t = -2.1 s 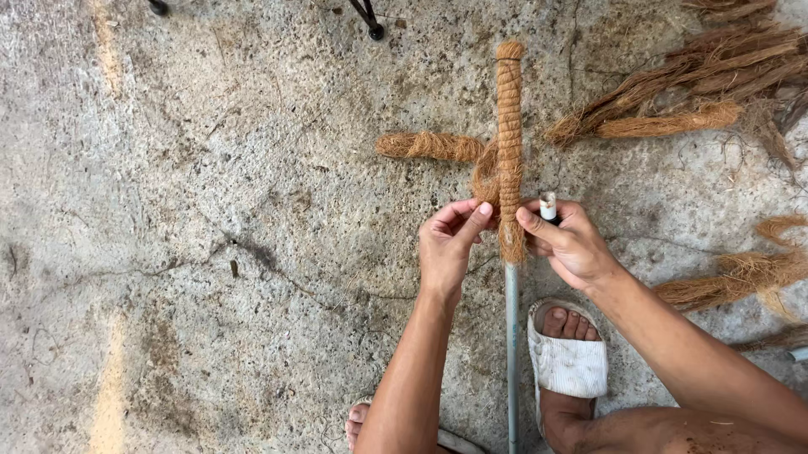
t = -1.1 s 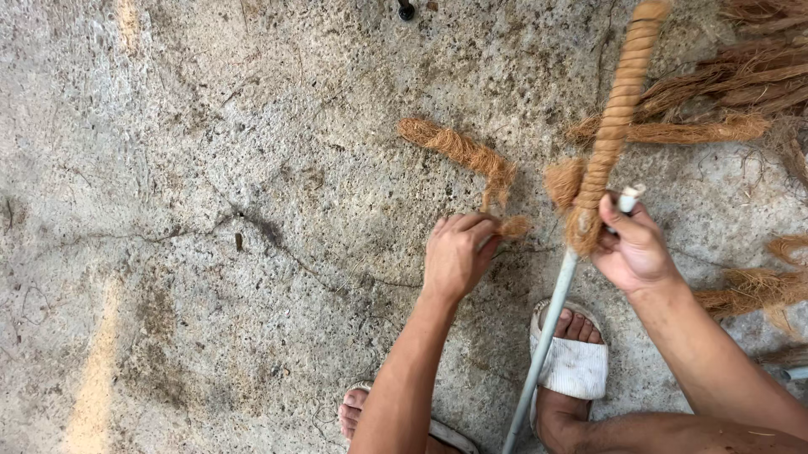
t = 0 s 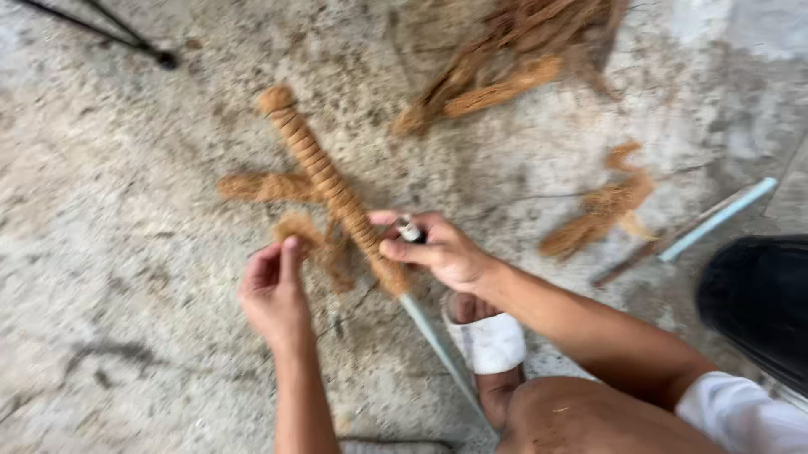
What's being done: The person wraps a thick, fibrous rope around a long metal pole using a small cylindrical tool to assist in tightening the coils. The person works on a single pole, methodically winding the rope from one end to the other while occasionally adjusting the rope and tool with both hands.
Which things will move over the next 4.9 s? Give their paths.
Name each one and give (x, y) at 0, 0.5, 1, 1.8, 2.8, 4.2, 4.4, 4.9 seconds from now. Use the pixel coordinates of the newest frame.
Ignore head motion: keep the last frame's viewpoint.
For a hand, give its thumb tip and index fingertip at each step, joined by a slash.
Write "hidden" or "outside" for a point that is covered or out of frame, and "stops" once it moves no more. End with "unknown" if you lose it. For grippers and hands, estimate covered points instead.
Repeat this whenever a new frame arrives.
pole partly wrapped in coconut fiber: (389, 272) (387, 254) (390, 261) (428, 225) (405, 235) (377, 255) stops
small white tube spool of black thread: (410, 231) (405, 209) (406, 215) (455, 184) (428, 191) (399, 210) stops
small tuft of coconut fiber: (298, 232) (341, 222) (344, 231) (406, 197) (381, 211) (339, 233) stops
curved scrap of coconut fiber: (336, 262) hidden hidden hidden (383, 269) (262, 330) stops
short twisted roll of coconut fiber: (271, 187) (271, 187) (271, 187) (289, 185) (244, 240) stops
left hand: (300, 243)/(299, 241) (336, 233)/(335, 231) (334, 244)/(328, 238) (355, 207)/(341, 199) (363, 257)/(362, 249) (328, 233)/(341, 229) (317, 234)/(330, 229) (329, 238)/(337, 241)
right hand: (388, 247)/(372, 224) (382, 221)/(383, 224) (385, 229)/(384, 234) (435, 190)/(437, 190) (406, 200)/(409, 205) (375, 220)/(376, 226) stops

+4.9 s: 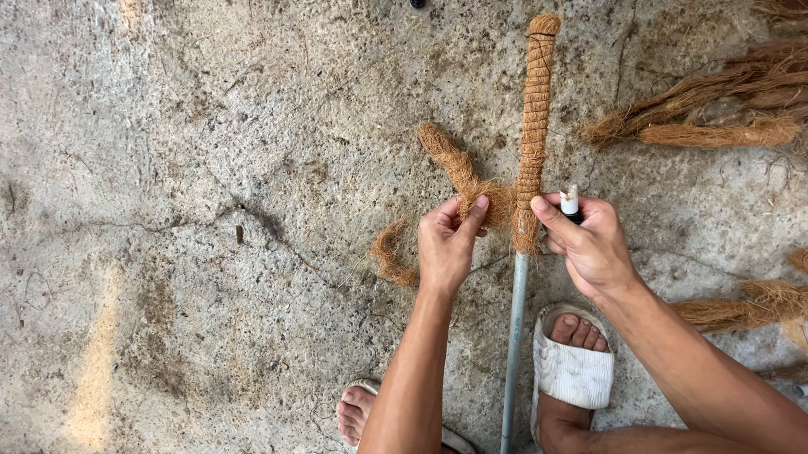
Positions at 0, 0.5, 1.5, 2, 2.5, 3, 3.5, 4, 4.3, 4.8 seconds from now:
pole partly wrapped in coconut fiber: (524, 237) (527, 237) (521, 226) (522, 228) (516, 234) (518, 235) (515, 234) (562, 248) (620, 269) (652, 355)
small white tube spool of black thread: (569, 206) (573, 204) (559, 189) (562, 187) (566, 188) (560, 191) (554, 196) (667, 183) outside outside
small tuft of coconut fiber: (492, 204) (484, 207) (515, 229) (529, 225) (517, 224) (515, 229) (527, 229) hidden hidden hidden
left hand: (488, 202)/(487, 209) (473, 207)/(484, 210) (505, 223)/(523, 234) (515, 220)/(518, 205) (551, 219)/(527, 215) (484, 204)/(508, 199) (513, 213)/(529, 225) (598, 230)/(574, 202) (668, 284)/(618, 250) (706, 384)/(641, 345)
right hand: (541, 206)/(536, 210) (546, 208)/(536, 206) (531, 191)/(526, 186) (534, 192)/(529, 187) (541, 199)/(534, 192) (535, 198)/(527, 189) (528, 205)/(522, 204) (625, 198)/(610, 192) (672, 262)/(733, 295) outside/(773, 365)

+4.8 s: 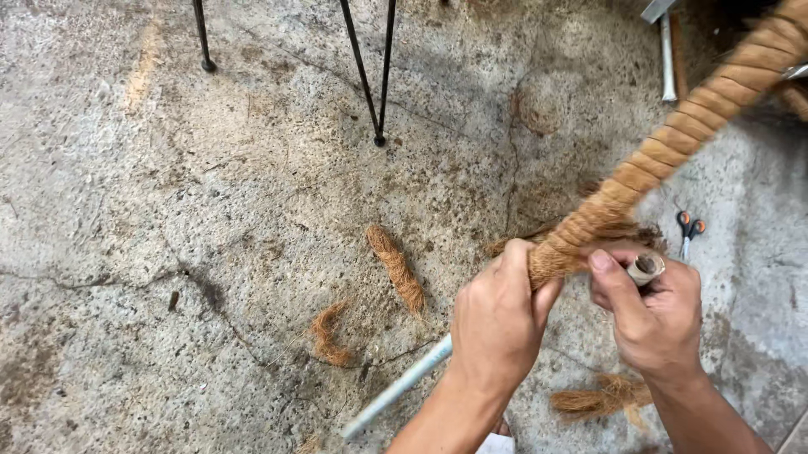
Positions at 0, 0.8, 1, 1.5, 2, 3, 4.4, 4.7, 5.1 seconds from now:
pole partly wrapped in coconut fiber: (537, 269) (573, 355) (579, 381) (535, 302) (500, 239) (686, 341) (501, 245) (489, 228) (503, 203)
small white tube spool of black thread: (644, 270) (609, 304) (612, 308) (646, 282) (690, 247) (620, 284) (691, 200) (698, 201) (522, 316)
left hand: (560, 278)/(531, 263) (570, 359)/(569, 347) (602, 414)/(587, 372) (615, 331)/(623, 303) (551, 237)/(546, 221) (767, 349)/(705, 337) (557, 251)/(557, 232) (537, 225)/(533, 229) (556, 176)/(511, 183)
right hand: (597, 256)/(583, 269) (607, 331)/(625, 316) (596, 347)/(638, 336) (651, 272)/(652, 288) (619, 255)/(609, 279) (675, 274)/(684, 253) (627, 213)/(640, 248) (616, 204)/(654, 253) (511, 307)/(563, 295)

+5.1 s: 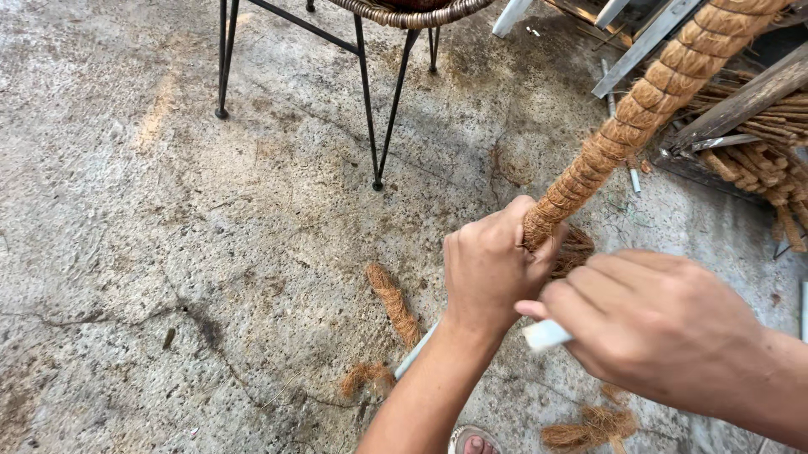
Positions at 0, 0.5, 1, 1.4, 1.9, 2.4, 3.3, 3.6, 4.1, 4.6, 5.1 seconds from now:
pole partly wrapped in coconut fiber: (525, 240) (598, 285) (699, 421) (624, 380) (524, 265) (528, 248) (508, 263) (464, 277) (449, 245) (462, 232) (489, 245)
small white tube spool of black thread: (548, 334) (557, 261) (725, 353) (648, 293) (634, 251) (624, 259) (641, 220) (620, 242) (639, 254) (627, 281) (522, 380)
left hand: (569, 218)/(531, 223) (640, 271)/(608, 284) (745, 452)/(706, 419) (686, 417)/(672, 386) (572, 259)/(571, 246) (566, 223)/(570, 208) (551, 255)/(553, 254) (510, 266)/(507, 279) (487, 239)/(470, 264) (514, 205)/(488, 244) (527, 230)/(519, 258)
right hand: (539, 327)/(580, 315) (609, 253)/(618, 230) (725, 387)/(741, 374) (626, 320)/(605, 320) (563, 261)/(576, 257) (552, 261)/(561, 250) (590, 222)/(570, 254) (573, 237)/(572, 274) (582, 248)/(596, 285) (571, 262)/(598, 294) (530, 367)/(553, 355)

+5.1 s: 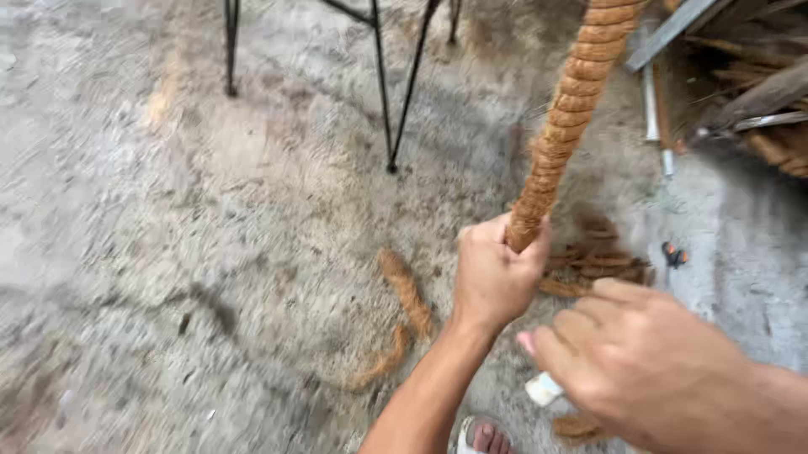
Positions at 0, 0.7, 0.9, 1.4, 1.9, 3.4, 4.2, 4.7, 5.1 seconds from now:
pole partly wrapped in coconut fiber: (516, 242) (653, 328) (672, 379) (656, 374) (496, 234) (460, 260) (501, 246) (603, 324) (638, 384)
small white tube spool of black thread: (545, 387) (635, 277) (674, 300) (739, 278) (620, 163) (573, 203) (571, 388) (629, 262) (675, 298)
left hand: (559, 228)/(548, 258) (667, 335)/(645, 335) (696, 387)/(666, 381) (693, 399)/(681, 367) (550, 209)/(538, 244) (485, 244)/(482, 267) (522, 231)/(517, 251) (612, 318)/(600, 319) (647, 369)/(622, 369)
right hand: (555, 374)/(580, 363) (660, 287)/(696, 276) (672, 309)/(721, 318) (699, 316)/(769, 335) (572, 186)/(585, 220) (537, 201)/(549, 239) (549, 349)/(586, 356) (640, 277)/(678, 274) (655, 330)/(710, 331)

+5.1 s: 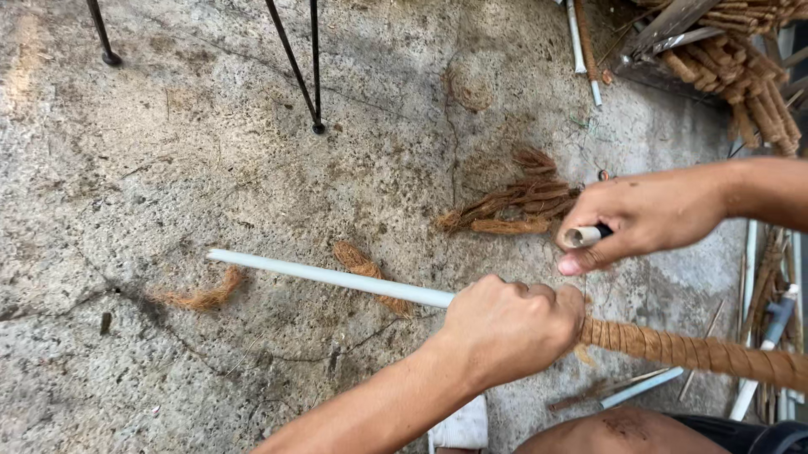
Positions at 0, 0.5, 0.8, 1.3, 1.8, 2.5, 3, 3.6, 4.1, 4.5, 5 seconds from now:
pole partly wrapped in coconut fiber: (555, 324) (410, 191) (372, 172) (358, 150) (573, 98) (535, 326) (375, 177) (327, 171) (432, 159) (552, 250) (560, 332)
small white tube spool of black thread: (586, 236) (526, 128) (485, 90) (488, 226) (418, 185) (584, 244) (520, 109) (496, 129) (435, 273) (504, 210) (648, 198)
left hand: (563, 309)/(541, 312) (466, 169)/(466, 169) (409, 141)/(413, 164) (391, 116)/(381, 146) (528, 154)/(500, 158) (582, 360)/(544, 328) (414, 170)/(402, 165) (360, 146)/(357, 177) (467, 137)/(448, 155) (596, 244)/(565, 246) (606, 354)/(567, 332)
right hand: (568, 270)/(618, 262) (489, 146)/(500, 178) (439, 102)/(454, 140) (437, 210)/(480, 227) (476, 183)/(469, 162) (553, 280)/(595, 287) (478, 125)/(490, 164) (443, 146)/(462, 189) (456, 253)/(476, 221) (509, 245)/(545, 218) (617, 233)/(671, 227)

